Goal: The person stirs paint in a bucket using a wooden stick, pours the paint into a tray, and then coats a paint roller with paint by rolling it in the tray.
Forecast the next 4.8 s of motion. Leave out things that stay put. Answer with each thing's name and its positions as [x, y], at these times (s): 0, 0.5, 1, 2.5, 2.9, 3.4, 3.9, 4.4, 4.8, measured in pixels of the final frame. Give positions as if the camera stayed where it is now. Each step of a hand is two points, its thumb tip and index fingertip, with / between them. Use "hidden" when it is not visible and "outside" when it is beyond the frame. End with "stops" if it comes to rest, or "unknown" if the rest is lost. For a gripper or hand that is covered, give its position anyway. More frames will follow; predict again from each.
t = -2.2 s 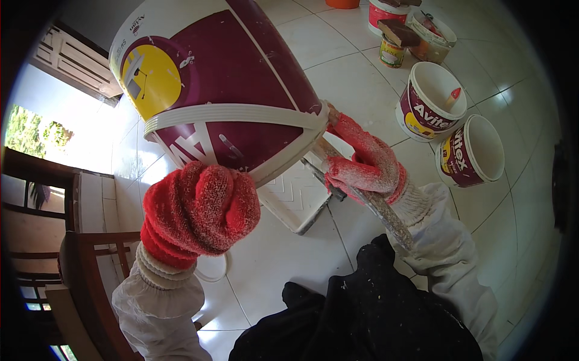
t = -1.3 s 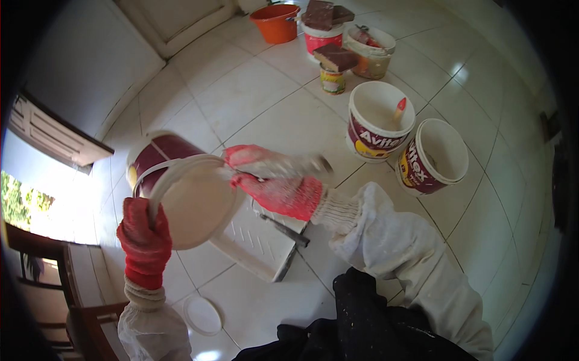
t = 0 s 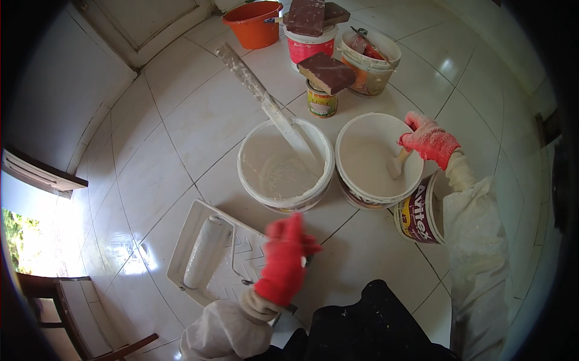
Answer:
maroon and white Avitex paint bucket: [378, 161] [375, 136] [362, 110] [343, 108] [336, 106] [361, 89] [355, 75] [371, 115] [382, 154]
paintbrush with red-tipped handle: [400, 160] [400, 112] hidden hidden hidden hidden hidden [400, 134] [409, 166]
left hand: [297, 209]/[299, 219] [362, 177]/[350, 176] [339, 154]/[345, 143] [313, 152]/[324, 152] [320, 153]/[329, 154] [328, 155]/[335, 151] [329, 163]/[335, 158] [339, 155]/[344, 150] [383, 173]/[353, 162]
right hand: [403, 141]/[410, 135] [408, 106]/[411, 85] [383, 70]/[367, 36] [314, 66]/[317, 43] [300, 72]/[300, 50] [278, 86]/[282, 75] [270, 122]/[272, 114] [397, 76]/[392, 57] [417, 138]/[415, 117]

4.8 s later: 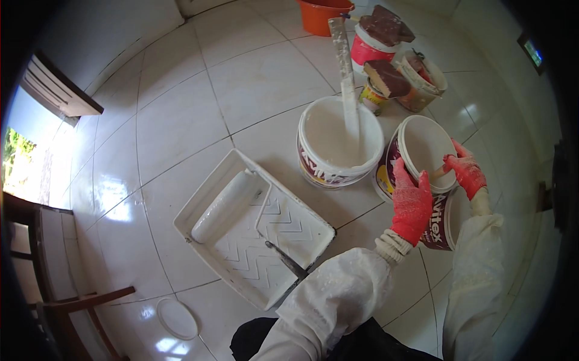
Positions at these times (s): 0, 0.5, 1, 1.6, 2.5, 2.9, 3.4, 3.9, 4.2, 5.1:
paint roller: [246, 217] [246, 217] [235, 217] [236, 217] [245, 181] [239, 210] [252, 206] [247, 196] [239, 222] [226, 215]
left hand: [419, 171]/[397, 155] [403, 232]/[392, 219] [251, 294]/[234, 284] [257, 287]/[250, 278] stops
right hand: [446, 154]/[446, 138] [446, 149]/[453, 139] [292, 275]/[299, 254] [283, 276]/[285, 265] [288, 253]/[288, 227] [294, 275]/[291, 249] [305, 276]/[301, 251] [296, 264]/[294, 240] [293, 280]/[290, 271] [266, 257]/[272, 261]

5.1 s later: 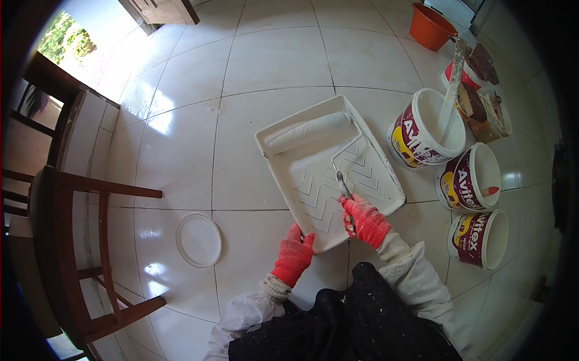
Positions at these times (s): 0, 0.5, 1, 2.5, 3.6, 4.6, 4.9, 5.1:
paint roller: [321, 146] [322, 147] [350, 142] [373, 123] [334, 129] [323, 141] [316, 158] [318, 153]
right hand: [343, 199]/[345, 206] [345, 204]/[348, 209] [372, 212]/[374, 209] [391, 198]/[396, 181] [354, 206]/[357, 191] [393, 203]/[396, 176] [385, 203]/[376, 177] [380, 195]/[370, 172]

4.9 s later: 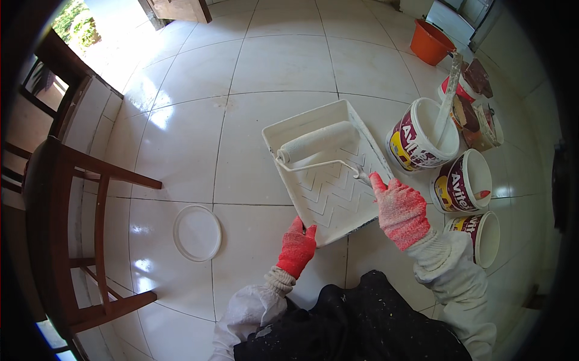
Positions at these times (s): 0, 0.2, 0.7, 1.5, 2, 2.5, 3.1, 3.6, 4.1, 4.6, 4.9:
paint roller: [323, 153] [324, 150] [315, 140] [324, 145] [353, 129] [337, 159] [326, 152] [327, 152] [325, 162] stops
round paint bucket lid: [197, 233] [197, 233] [197, 233] [197, 233] [197, 233] [197, 233] [197, 233] [196, 233] [182, 235] [250, 138] [325, 126]
left hand: [314, 227]/[307, 219] [314, 227]/[309, 219] [314, 228]/[308, 218] [313, 226]/[306, 215] [314, 227]/[307, 217] [314, 226]/[307, 216] [308, 230]/[297, 220] [186, 250]/[180, 254] [179, 259]/[173, 254] [214, 162]/[219, 159] [289, 140]/[292, 144]
right hand: [385, 199]/[377, 174] [380, 192]/[371, 170] [353, 198]/[351, 172] [381, 212]/[380, 188] [374, 201]/[376, 183] [368, 219]/[359, 209] [350, 205]/[347, 204] [361, 208]/[364, 195] [406, 196]/[408, 182] [454, 95]/[462, 94] [446, 97]/[446, 98]

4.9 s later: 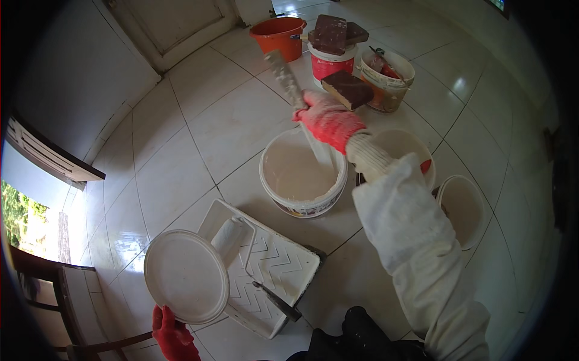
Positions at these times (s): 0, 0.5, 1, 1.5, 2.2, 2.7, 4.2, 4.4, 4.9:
wooden stirring stick: [301, 110] [314, 103] [333, 104] [331, 127] stops
paintbrush with red-tipped handle: [424, 168] [424, 168] [424, 168] hidden hidden [316, 171] hidden hidden [304, 169]
round paint bucket lid: [186, 276] [200, 270] [204, 272] [207, 274] [204, 282] [220, 277] [310, 164] [384, 163] [403, 162]
left hand: [167, 313]/[175, 308] [176, 302]/[184, 297] [179, 307]/[187, 302] [190, 317]/[192, 309] [187, 325]/[193, 320] [183, 310]/[191, 302] [280, 211]/[296, 196] [347, 211]/[371, 203] [377, 210]/[399, 193]
right hand: [291, 116]/[296, 113] [309, 116]/[310, 115] [320, 112]/[320, 112] [395, 157]/[395, 152] [417, 168]/[416, 165] [343, 162]/[338, 154] [432, 182]/[424, 174] [436, 172]/[428, 163] [430, 168]/[429, 164]

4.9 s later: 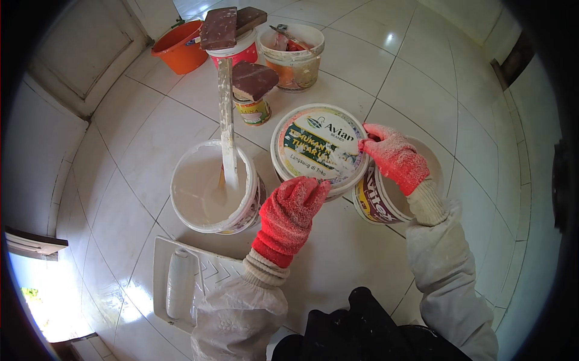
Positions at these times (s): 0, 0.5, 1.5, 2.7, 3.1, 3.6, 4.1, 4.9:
maroon and white Avitex paint bucket: [320, 161] [318, 154] [296, 120] [296, 120] [296, 120] [296, 120] [296, 120] hidden
maroon and white Avitex paint bucket: [391, 188] [391, 188] [354, 142] [371, 130] [371, 130] [371, 130] [371, 130] hidden
paint roller: [185, 285] [185, 285] [185, 285] [185, 285] [185, 285] [186, 295] [110, 307] hidden
white paint tray: [206, 284] [206, 284] [206, 284] [212, 291] [214, 287] [213, 293] [143, 312] hidden
round paint bucket lid: [320, 148] [318, 145] [294, 106] [294, 106] [294, 106] [294, 106] [294, 106] hidden
left hand: [307, 207]/[327, 183] [321, 204]/[331, 172] [346, 259]/[357, 233] [230, 339]/[227, 332] [212, 330]/[219, 323] [214, 332]/[220, 328] [149, 354]/[163, 355] unknown
right hand: [361, 140]/[362, 135] [420, 153]/[429, 130] [371, 102]/[379, 81] [278, 259]/[261, 244] [254, 249]/[251, 235] [248, 253]/[255, 243] [170, 270]/[177, 259] unknown

